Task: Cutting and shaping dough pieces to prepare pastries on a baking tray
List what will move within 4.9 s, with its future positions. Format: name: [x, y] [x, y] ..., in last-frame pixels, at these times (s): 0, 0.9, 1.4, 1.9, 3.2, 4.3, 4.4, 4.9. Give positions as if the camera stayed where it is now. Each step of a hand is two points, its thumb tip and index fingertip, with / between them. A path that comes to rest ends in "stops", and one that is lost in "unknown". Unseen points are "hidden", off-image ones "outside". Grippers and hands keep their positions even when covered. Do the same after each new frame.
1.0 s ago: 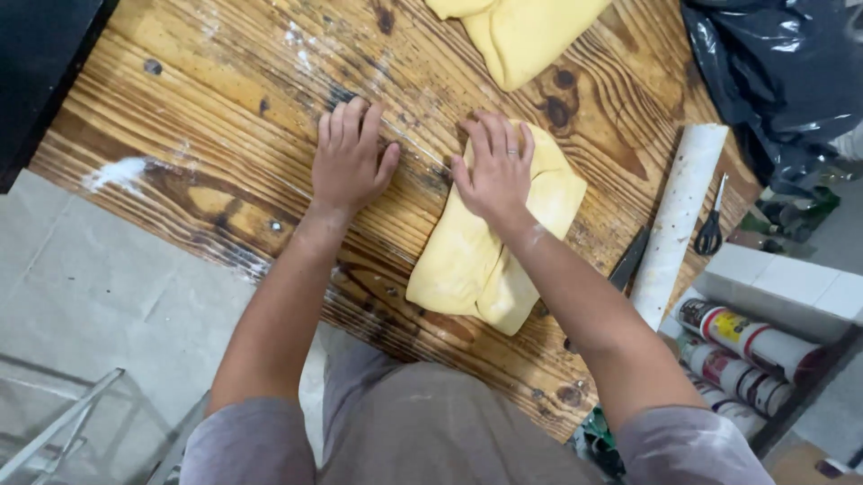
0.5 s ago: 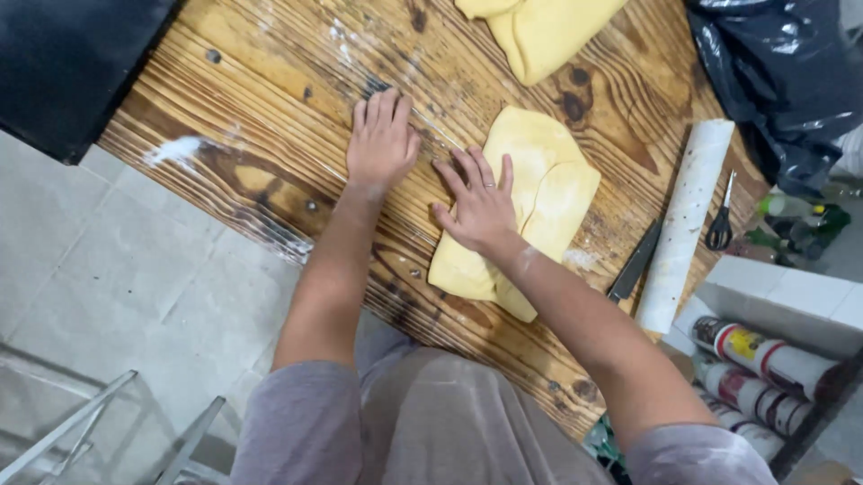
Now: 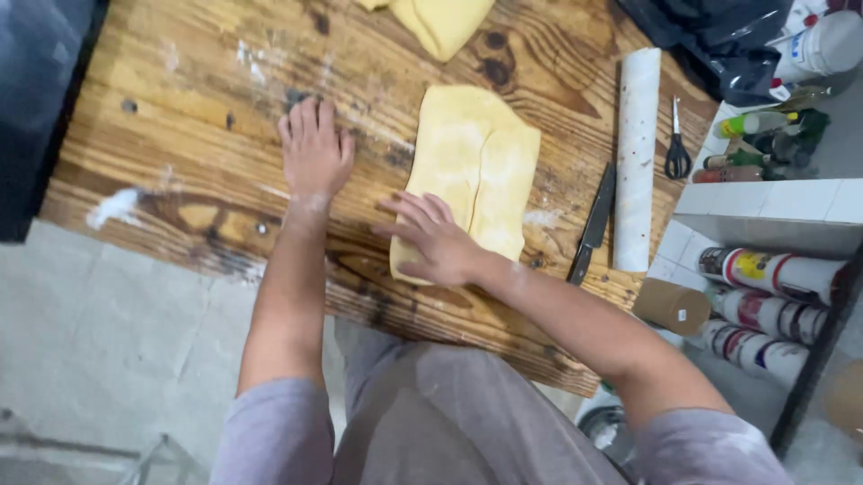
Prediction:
left hand: [345, 137]/[330, 106] [354, 136]/[335, 110] [350, 134]/[330, 110] [353, 137]/[332, 110] [356, 146]/[333, 115] [352, 148]/[331, 119] [349, 146]/[331, 121] [290, 412]/[284, 395]
right hand: [395, 269]/[377, 227] [457, 165]/[460, 121] [450, 91]/[466, 84] [495, 88]/[490, 73] [385, 239]/[381, 199] [382, 203]/[386, 167] [374, 294]/[367, 255] [450, 251]/[450, 208]

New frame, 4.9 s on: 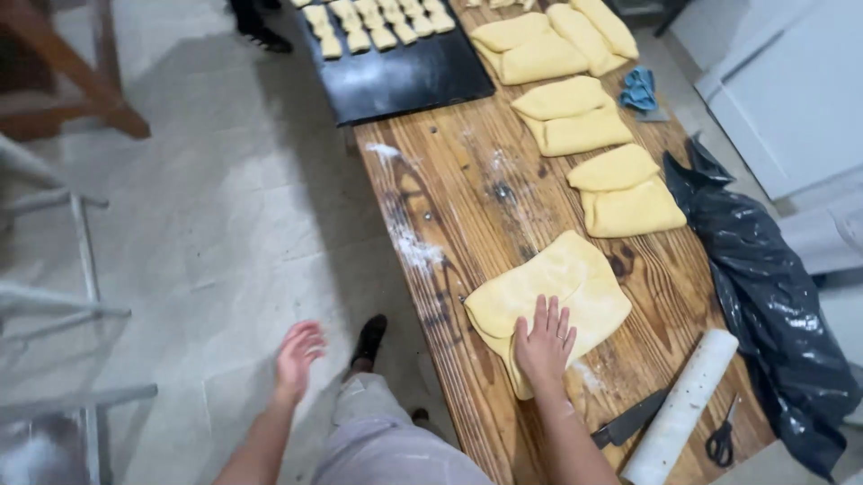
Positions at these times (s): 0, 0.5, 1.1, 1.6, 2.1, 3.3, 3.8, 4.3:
left hand: [306, 333]/[313, 322] outside [148, 477]/[155, 468] unknown
right hand: [520, 321]/[541, 298] [525, 343]/[548, 318] [379, 403]/[399, 369] [354, 333]/[355, 315] [377, 162]/[390, 154] outside outside [496, 51]/[492, 43]

